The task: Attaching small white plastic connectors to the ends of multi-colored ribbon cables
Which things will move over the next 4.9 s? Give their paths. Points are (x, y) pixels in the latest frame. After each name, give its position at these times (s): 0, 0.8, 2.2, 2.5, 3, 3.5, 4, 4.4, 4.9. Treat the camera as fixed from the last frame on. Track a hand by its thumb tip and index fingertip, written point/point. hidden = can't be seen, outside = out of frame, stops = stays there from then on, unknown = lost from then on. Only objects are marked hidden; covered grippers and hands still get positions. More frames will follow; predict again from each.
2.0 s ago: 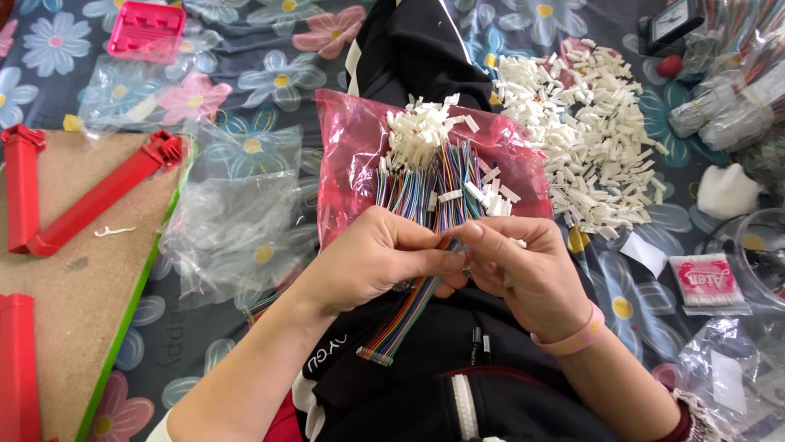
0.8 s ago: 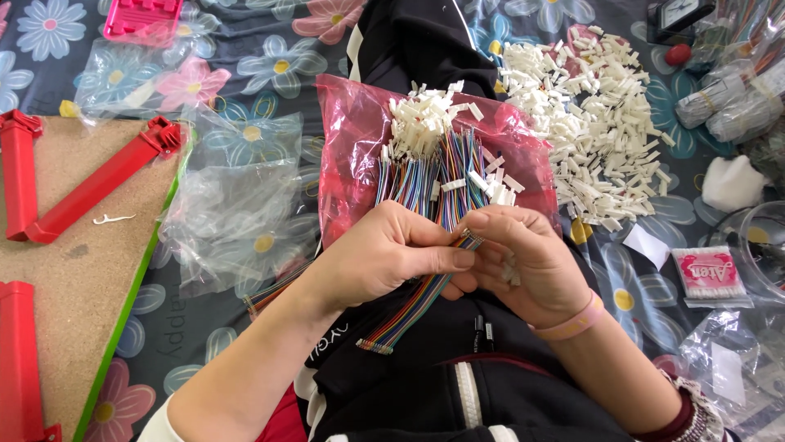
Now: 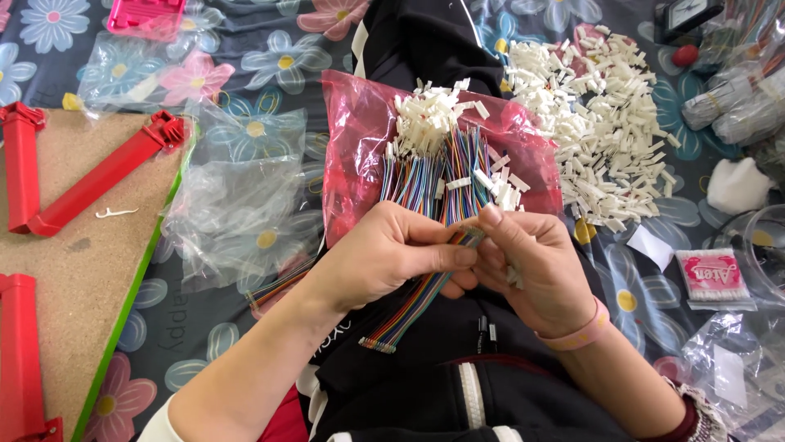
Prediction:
multi-colored ribbon cable: (420, 293) (420, 294) (400, 296) (400, 302) (375, 301) (372, 297) (370, 295) (362, 294) (359, 297)
small white plastic connector: hidden hidden (457, 234) (455, 246) (455, 263) (458, 270) (454, 268) (450, 266) (446, 269)
handful of white plastic connectors: (514, 276) (519, 257) (507, 280) (509, 285) (510, 294) (514, 294) (511, 295) (509, 297) (500, 283)
left hand: (472, 259)/(482, 260) (472, 258)/(481, 264) (454, 262)/(464, 265) (455, 279)/(463, 285) (440, 291)/(438, 307) (438, 288)/(434, 301) (439, 285)/(432, 300) (436, 283)/(425, 297) (432, 285)/(426, 300)
right hand: (489, 211)/(501, 267) (477, 220)/(458, 238) (465, 243)/(440, 207) (467, 244)/(470, 238) (463, 275)/(448, 259) (466, 274)/(451, 260) (463, 274)/(448, 259) (459, 274)/(443, 262) (454, 274)/(445, 266)

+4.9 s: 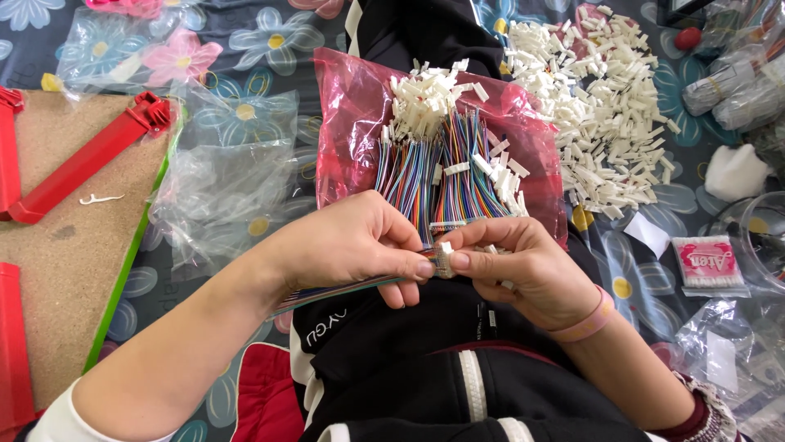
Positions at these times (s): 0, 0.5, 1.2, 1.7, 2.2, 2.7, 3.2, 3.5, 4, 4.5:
multi-colored ribbon cable: (356, 285) (356, 287) (400, 253) (396, 244) hidden hidden hidden hidden hidden hidden
multi-colored ribbon cable: hidden hidden hidden hidden hidden hidden (447, 183) (477, 143) (429, 212) (416, 196)
small white plastic connector: (445, 255) (438, 255) (445, 242) (440, 234) hidden hidden hidden hidden hidden hidden
handful of white plastic connectors: (500, 270) (487, 255) (490, 249) (485, 245) (511, 245) (471, 279) (487, 278) (518, 292) (480, 272) hidden
left hand: (431, 273)/(425, 287) (428, 271)/(419, 287) (433, 256)/(421, 280) (424, 253)/(426, 272) (366, 246)/(344, 195) (387, 256)/(358, 226) (448, 259)/(448, 254) (427, 231)/(447, 223) (447, 209)/(458, 189) (424, 171)/(445, 179)
right hand: (453, 260)/(444, 253) (437, 258)/(435, 254) (445, 247)/(441, 238) (438, 237)/(438, 231) (499, 187)/(466, 195) (432, 237)/(400, 255) (444, 235)/(455, 287) (459, 254)/(445, 271) (427, 279)/(459, 305) (426, 271)/(457, 299)

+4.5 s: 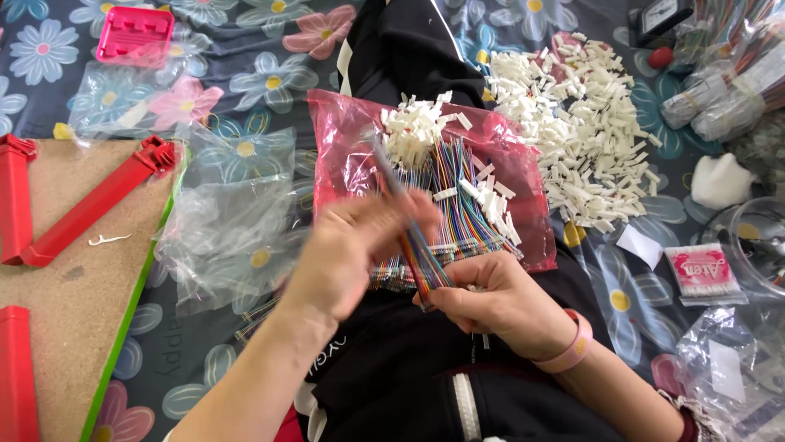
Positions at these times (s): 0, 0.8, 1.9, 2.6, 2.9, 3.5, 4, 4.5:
multi-colored ribbon cable: (406, 223) (391, 305) (391, 316) (387, 310) (384, 311) (393, 312) (376, 311) (370, 308)
handful of white plastic connectors: hidden hidden hidden (486, 279) (486, 284) (480, 270) (476, 261) (479, 277)
left hand: (411, 201)/(432, 207) (447, 262)/(450, 270) (448, 273)/(448, 286) (440, 263)/(430, 285) (441, 265)/(440, 281) (443, 254)/(452, 266) (437, 280)/(441, 296) (428, 274)/(435, 287)
right hand: (421, 295)/(452, 321) (459, 219)/(439, 259) (450, 231)/(491, 276) (451, 228)/(423, 249) (454, 228)/(420, 253) (446, 227)/(429, 239) (458, 221)/(438, 219) (445, 240)/(422, 241)

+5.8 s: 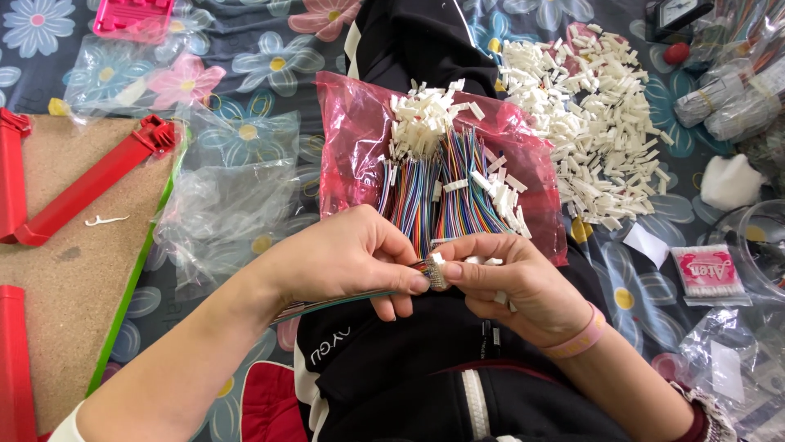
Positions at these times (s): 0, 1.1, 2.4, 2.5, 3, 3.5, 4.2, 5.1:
multi-colored ribbon cable: (353, 296) (372, 290) (392, 262) (388, 264) (394, 264) (388, 267) hidden hidden
handful of white plastic connectors: (491, 276) (477, 264) (480, 260) (481, 260) (474, 261) (470, 267) (488, 259) (463, 298)
left hand: (426, 287)/(415, 301) (422, 276)/(408, 304) (431, 275)/(415, 290) (418, 275)/(405, 289) (421, 279)/(413, 292) (413, 281)/(407, 289) (357, 238)/(357, 216) (402, 279)/(388, 293)
right hand: (447, 272)/(434, 261) (433, 266)/(433, 263) (441, 256)/(439, 251) (442, 256)/(438, 252) (436, 254)/(434, 247) (427, 260)/(426, 253) (473, 211)/(445, 213) (412, 266)/(413, 312)

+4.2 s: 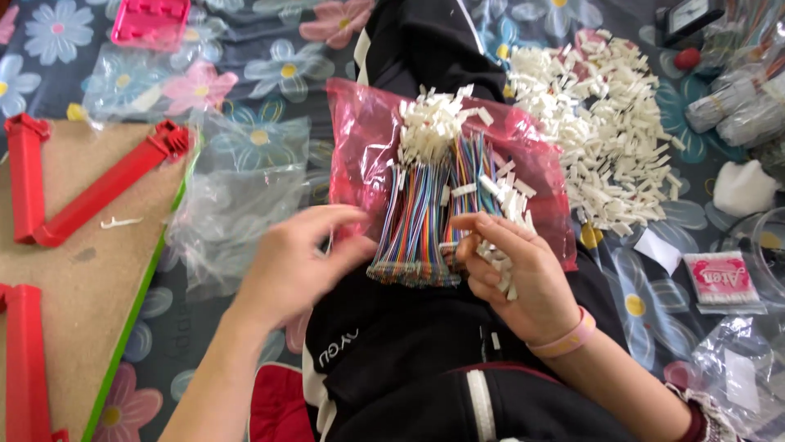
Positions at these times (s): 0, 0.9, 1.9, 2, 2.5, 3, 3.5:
multi-colored ribbon cable: hidden (472, 223) (405, 204) (407, 204) (397, 211) (398, 278) (406, 296)
handful of white plastic connectors: (497, 264) (471, 302) hidden hidden hidden hidden (519, 247)
left hand: (366, 242)/(367, 220) (411, 282)/(397, 296) (435, 249)/(452, 244) (441, 251)/(453, 240) (414, 223)/(429, 224) (445, 246)/(452, 234) (461, 263)/(460, 278)
right hand: (482, 216)/(454, 218) (421, 269)/(421, 315) (434, 276)/(456, 308) (437, 271)/(465, 307) (425, 293)/(418, 310) (479, 214)/(443, 225) (461, 226)/(451, 239)

